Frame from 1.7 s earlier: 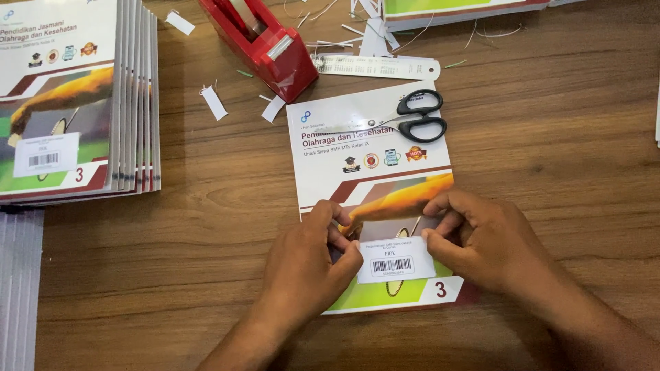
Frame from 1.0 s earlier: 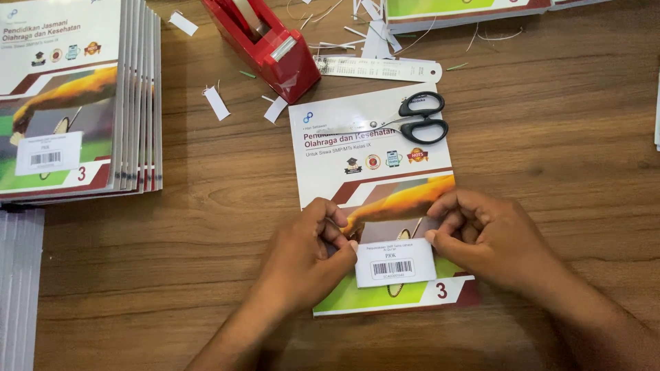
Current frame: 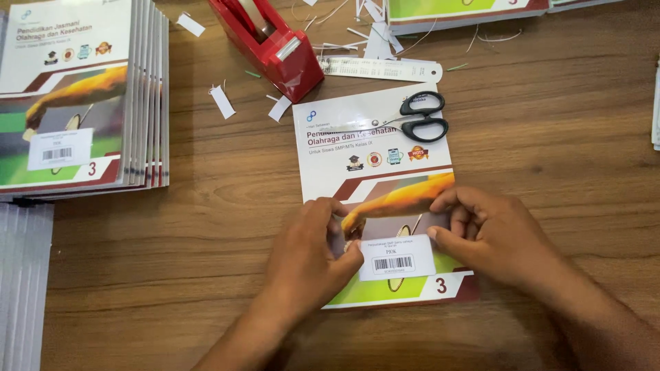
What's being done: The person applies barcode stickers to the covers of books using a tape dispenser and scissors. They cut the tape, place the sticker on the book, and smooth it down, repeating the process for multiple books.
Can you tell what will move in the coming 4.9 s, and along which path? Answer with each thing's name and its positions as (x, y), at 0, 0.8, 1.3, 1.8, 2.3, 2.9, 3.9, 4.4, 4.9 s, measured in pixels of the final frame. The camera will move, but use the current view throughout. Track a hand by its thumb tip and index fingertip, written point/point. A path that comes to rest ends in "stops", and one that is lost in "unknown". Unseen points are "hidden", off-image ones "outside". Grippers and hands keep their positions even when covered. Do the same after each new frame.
red tape dispenser: (272, 45) (272, 45) (272, 45) (249, 28) (236, 21) (233, 18) (236, 17) (239, 15) (240, 12)
strip of clear tape: hidden hidden hidden hidden hidden hidden (298, 74) (307, 85) (311, 86)
left hand: (353, 247)/(345, 216) (397, 300)/(372, 235) (316, 231)/(280, 182) (290, 69)/(270, 47) (278, 60)/(259, 40) (274, 59)/(257, 36) (269, 57)/(275, 39) stops
right hand: (439, 237)/(435, 217) (436, 232)/(440, 219) (449, 222)/(444, 215) (386, 146)/(383, 124) (270, 21)/(273, 7) (288, 54)/(293, 15) (317, 93)/(315, 94) (334, 93)/(327, 104) (336, 114)/(330, 106)

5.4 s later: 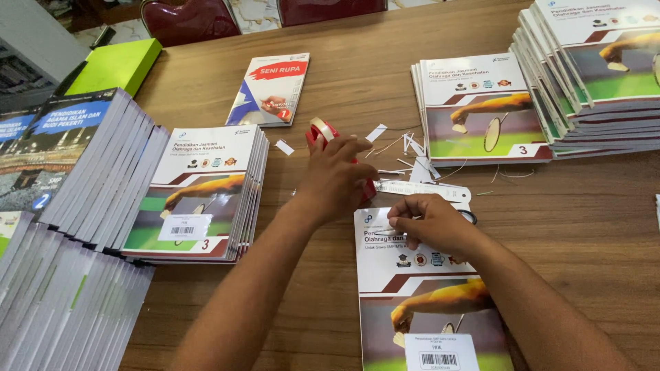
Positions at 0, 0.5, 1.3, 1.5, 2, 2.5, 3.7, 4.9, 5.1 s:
red tape dispenser: (335, 157) (339, 158) (352, 179) stops
strip of clear tape: (379, 206) (381, 208) (394, 241) (420, 307) outside outside stops
left hand: (361, 183)/(373, 178) (362, 186)/(367, 180) (354, 238)/(357, 240) (373, 312)/(380, 303) outside outside outside/(413, 364) stops
right hand: (396, 225)/(392, 222) (397, 226)/(392, 222) (422, 251)/(414, 242) (458, 308)/(453, 307) outside outside outside/(488, 369) outside/(486, 362) outside/(488, 363)

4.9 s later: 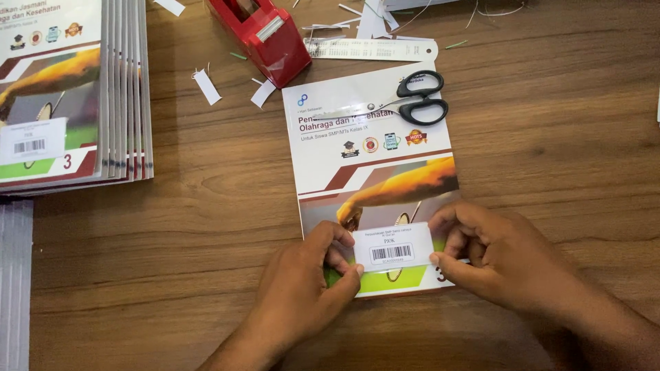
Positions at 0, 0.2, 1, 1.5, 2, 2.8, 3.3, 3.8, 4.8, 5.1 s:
left hand: (354, 272)/(348, 247) (353, 271)/(349, 251) (353, 269)/(347, 247) (355, 267)/(349, 243) (356, 266)/(351, 236) (438, 339)/(421, 249) (379, 334)/(359, 269) (358, 324)/(327, 270) (340, 199)/(324, 164) (341, 206)/(327, 164)
right hand: (441, 266)/(432, 235) (442, 267)/(434, 236) (440, 265)/(433, 236) (438, 267)/(433, 236) (441, 269)/(438, 232) (433, 265)/(444, 241) (451, 259)/(461, 251) (489, 200)/(490, 195) (435, 231)/(441, 188) (430, 232)/(446, 167)

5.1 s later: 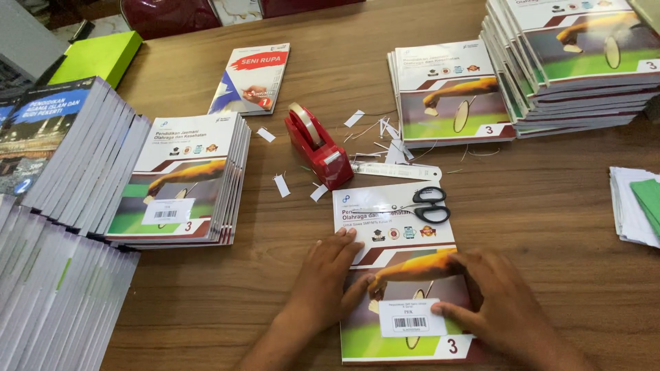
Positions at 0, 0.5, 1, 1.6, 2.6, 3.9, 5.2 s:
sports textbook with barcode label: (403, 268) (395, 296) (393, 293) (380, 298) (373, 292) stops
black-handled scissors: (411, 207) (411, 207) (342, 234) (321, 219) (298, 217) (276, 204) (276, 204)
left hand: (369, 278)/(361, 246) (381, 311)/(362, 296) (388, 308)/(367, 251) (357, 281)/(337, 230) (318, 199)/(302, 184) (319, 167)/(313, 145) (301, 123)/(292, 104)
right hand: (440, 311)/(449, 257) (458, 267)/(475, 232) (460, 298)/(471, 235) (437, 322)/(448, 222) (412, 203)/(413, 194) (337, 176)/(343, 157) (341, 180)/(341, 180)

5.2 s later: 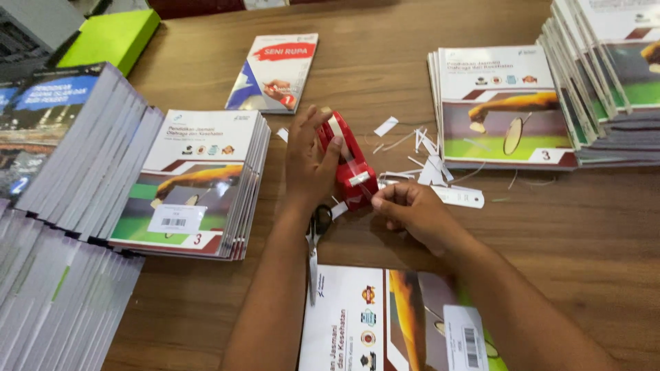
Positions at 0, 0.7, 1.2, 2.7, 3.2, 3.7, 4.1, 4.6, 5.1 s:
strip of clear tape: (367, 189) (364, 192) (366, 191) (368, 190) (373, 196) (429, 300) outside (487, 334) (472, 296)
left hand: (340, 138)/(331, 115) (333, 131)/(330, 111) (362, 174)/(325, 106) (363, 181)/(329, 109) (361, 180)/(328, 109) (393, 266)/(384, 214) outside (480, 346)/(485, 314) (446, 295)/(461, 274)
right hand: (378, 204)/(376, 203) (371, 200)/(369, 197) (369, 204)/(369, 196) (377, 197)/(373, 202) (379, 207)/(380, 209) (434, 301)/(439, 305) outside (498, 339)/(489, 331) (492, 303)/(488, 301)

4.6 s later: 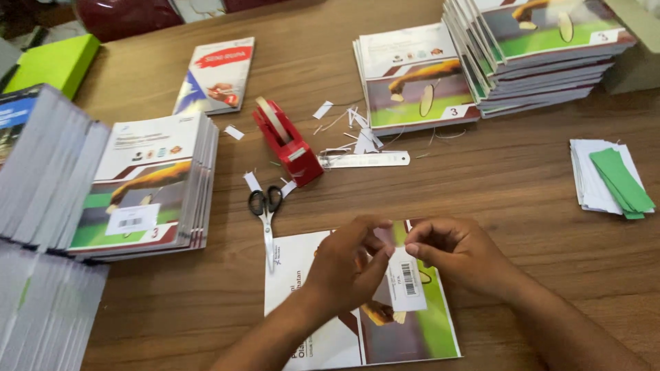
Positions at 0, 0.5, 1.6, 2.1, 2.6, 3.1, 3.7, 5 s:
strip of clear tape: (399, 247) (394, 227) (400, 222) (399, 230) (400, 231) (400, 238) stops
left hand: (388, 253)/(388, 226) (372, 229)/(383, 210) (387, 220)/(381, 218) (389, 233)/(377, 233) (387, 230)/(384, 230) (384, 237)/(386, 242) (386, 240)/(383, 223) (386, 240)/(383, 230)
right hand: (413, 254)/(408, 249) (411, 230)/(410, 231) (416, 227)/(412, 226) (412, 233)/(406, 233) (414, 235)/(412, 237) (417, 241)/(407, 236) (417, 242)/(407, 225) (418, 241)/(409, 229)

